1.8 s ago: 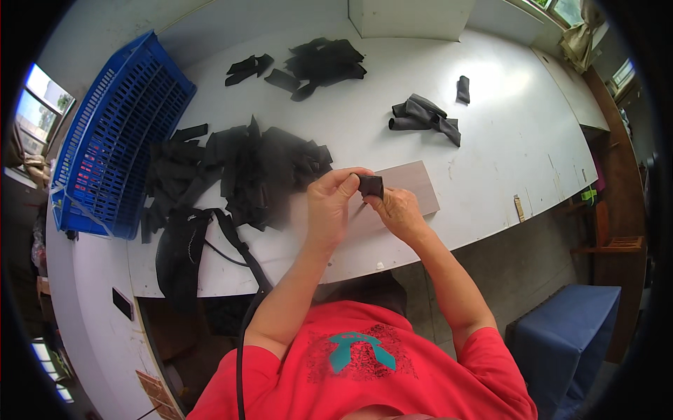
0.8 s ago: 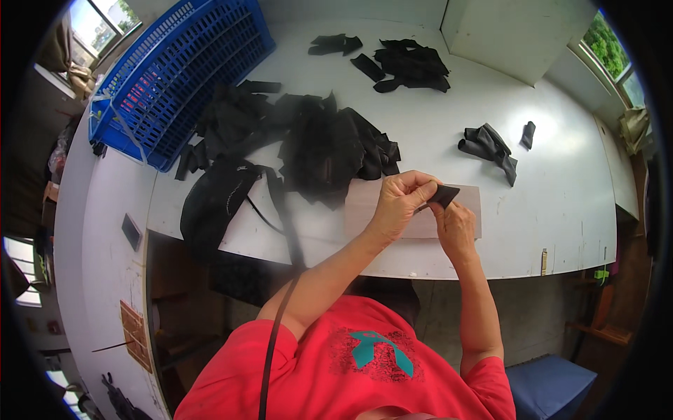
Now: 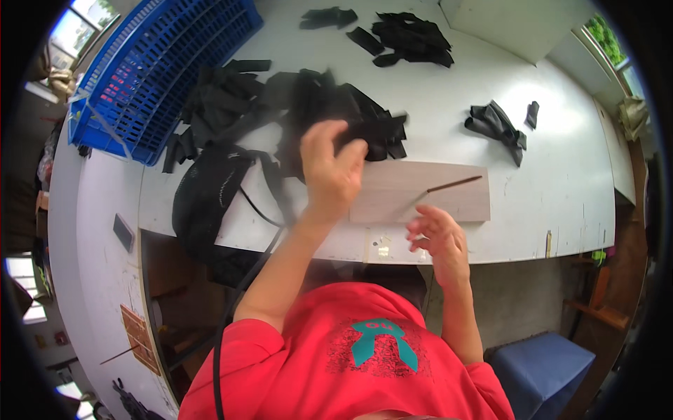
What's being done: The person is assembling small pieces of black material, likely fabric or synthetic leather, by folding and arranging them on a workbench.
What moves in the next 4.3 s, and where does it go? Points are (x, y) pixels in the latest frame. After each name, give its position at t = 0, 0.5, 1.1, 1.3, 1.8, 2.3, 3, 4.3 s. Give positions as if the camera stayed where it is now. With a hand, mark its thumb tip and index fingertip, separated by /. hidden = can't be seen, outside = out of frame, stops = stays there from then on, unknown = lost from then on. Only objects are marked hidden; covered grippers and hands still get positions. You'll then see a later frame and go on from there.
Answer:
black fabric sleeve: (364, 133) (425, 218) (420, 230) (414, 200) (426, 194) (423, 208) (460, 209) (442, 191)
left hand: (354, 155)/(357, 148) (387, 210)/(397, 206) (400, 226)/(401, 225) (410, 223)/(408, 219) (413, 223)/(411, 213) (409, 223)/(414, 202) (453, 199)/(457, 188) (441, 182)/(442, 174)
right hand: (445, 221)/(423, 211) (445, 212)/(433, 198) (432, 218)/(425, 212) (435, 225)/(445, 221) (425, 221)/(425, 219) (435, 215)/(429, 224) (475, 198)/(470, 210) (450, 175)/(442, 190)

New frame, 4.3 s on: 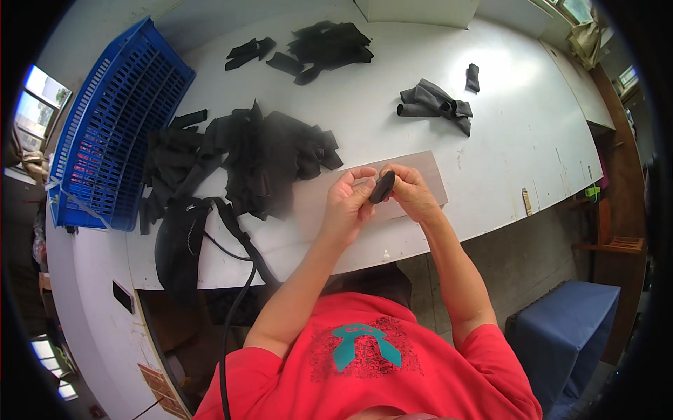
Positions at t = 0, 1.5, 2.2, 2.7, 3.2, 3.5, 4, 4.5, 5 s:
black fabric sleeve: (383, 187) (337, 196) (349, 194) (325, 201) (425, 68) (405, 127) stops
black fabric sleeve: hidden hidden hidden hidden hidden hidden (248, 194) (275, 223) (297, 253)
left hand: (372, 179)/(375, 170) (331, 206)/(329, 201) (337, 207)/(337, 200) (277, 202)/(290, 194) (246, 159)/(240, 155) (243, 158)/(235, 158) (242, 205)/(247, 205) (274, 275)/(265, 264) (196, 260)/(161, 236)
right hand: (384, 170)/(382, 186) (320, 215)/(321, 207) (329, 213)/(333, 213) (314, 216)/(330, 213) (375, 104)/(351, 131) (381, 208)/(369, 226) (281, 220)/(276, 235) (272, 223)/(270, 220) (297, 256)/(295, 254)

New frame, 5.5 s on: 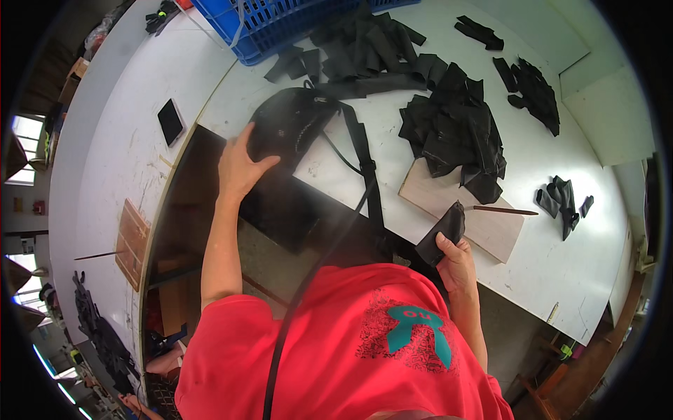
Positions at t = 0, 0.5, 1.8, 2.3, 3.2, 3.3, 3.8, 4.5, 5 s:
black fabric sleeve: (442, 233) hidden (432, 255) hidden hidden hidden hidden hidden hidden
black waist bag with strap: (284, 126) (247, 121) (278, 87) (278, 88) (264, 96) (268, 96) (265, 113) (280, 95) (280, 93)
left hand: (275, 159)/(252, 123) (246, 139)/(213, 119) (289, 114)/(261, 84) (266, 87)/(257, 88) (238, 94)/(264, 79) (240, 96)/(264, 82) (230, 114)/(246, 101) (257, 107)/(272, 93) (268, 115)/(281, 97)

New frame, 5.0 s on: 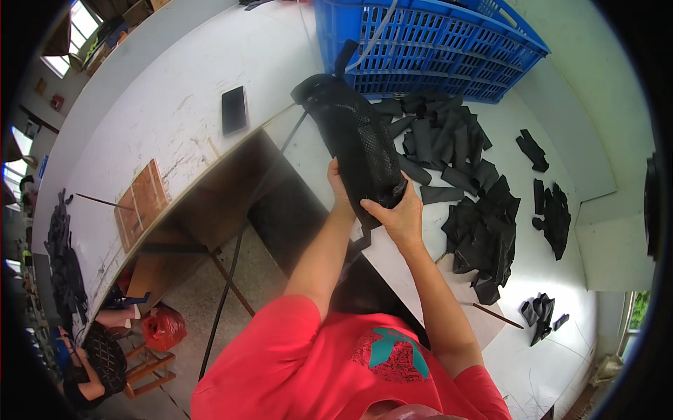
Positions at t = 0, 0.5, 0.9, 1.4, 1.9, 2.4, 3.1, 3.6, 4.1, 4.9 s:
black fabric sleeve: hidden hidden hidden hidden (435, 299) (494, 349) (494, 328) (485, 352) (483, 344) (484, 346)
black waist bag with strap: (359, 145) (346, 150) (342, 155) (342, 167) (343, 180) (360, 188) stops
left hand: (336, 157)/(355, 147) (342, 148)/(358, 142) (340, 156)/(343, 151) (325, 164)/(317, 161) (329, 192)/(312, 178) (499, 345)/(500, 339) (477, 316)/(477, 309) (480, 345)/(480, 339) (472, 346)/(473, 344) (470, 339)/(474, 334)
right hand: (367, 203)/(395, 175) (369, 209)/(380, 172) (365, 212)/(373, 176) (371, 211)/(364, 187) (422, 304)/(440, 280) (477, 347)/(495, 338) (485, 350)/(479, 348) (481, 355)/(480, 348) (478, 348)/(477, 343) (479, 341)/(476, 339)

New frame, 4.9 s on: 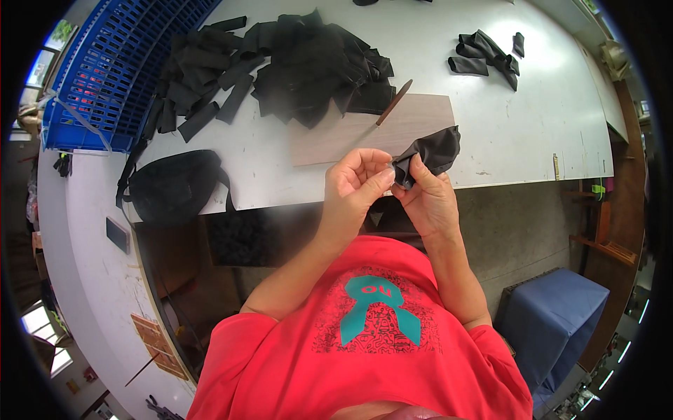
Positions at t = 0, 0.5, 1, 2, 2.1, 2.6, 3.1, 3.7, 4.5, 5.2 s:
black fabric sleeve: (427, 155) (421, 160) (396, 151) (391, 202) (405, 182) (415, 144) (392, 111) (383, 98) (382, 104) hidden
left hand: (387, 171)/(391, 159) (391, 176)/(394, 173) (392, 178)/(392, 176) (391, 205)/(402, 170) (399, 195)/(408, 169) (399, 111)/(425, 86) (385, 105)/(383, 87) (399, 106)/(397, 96) (354, 81)/(367, 81) (307, 35)/(302, 32)
right hand: (418, 156)/(412, 157) (410, 165)/(405, 166) (397, 186)/(404, 167) (407, 171)/(402, 179) (417, 164)/(412, 170) (437, 88)/(434, 117) (395, 104)/(391, 118) (388, 120)/(393, 117) (378, 120)/(396, 127) (456, 126)/(431, 144)

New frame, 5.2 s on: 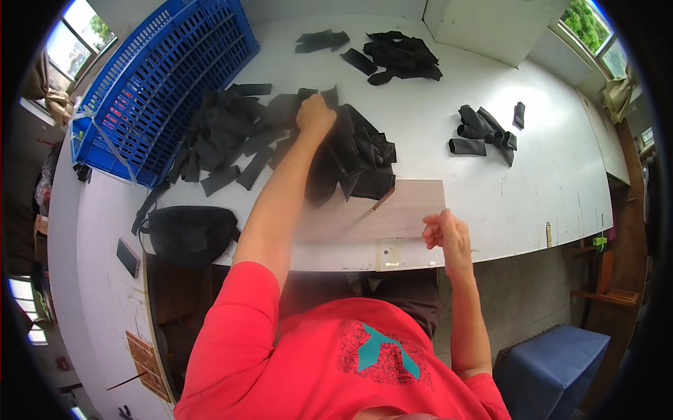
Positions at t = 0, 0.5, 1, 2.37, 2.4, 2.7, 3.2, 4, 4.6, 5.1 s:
black fabric sleeve: hidden (360, 165) (370, 218) (377, 235) (375, 234) (384, 246) (385, 189) (396, 195) (405, 194) (379, 187)
left hand: (326, 109)/(322, 105) (339, 177)/(331, 164) (350, 235)/(348, 223) (371, 237)/(369, 221) (369, 236)/(367, 221) (374, 241)/(371, 220) (370, 186)/(384, 176) (387, 190)/(391, 173) (406, 204)/(404, 193) (363, 178)/(375, 177)
right hand: (448, 208)/(426, 222) (363, 230)/(376, 214) (371, 244)/(372, 231) (380, 243)/(389, 241) (379, 242)/(389, 240) (396, 238)/(397, 245) (398, 179)/(396, 196) (399, 196)/(399, 189) (384, 207)/(392, 212) (380, 204)/(395, 209)

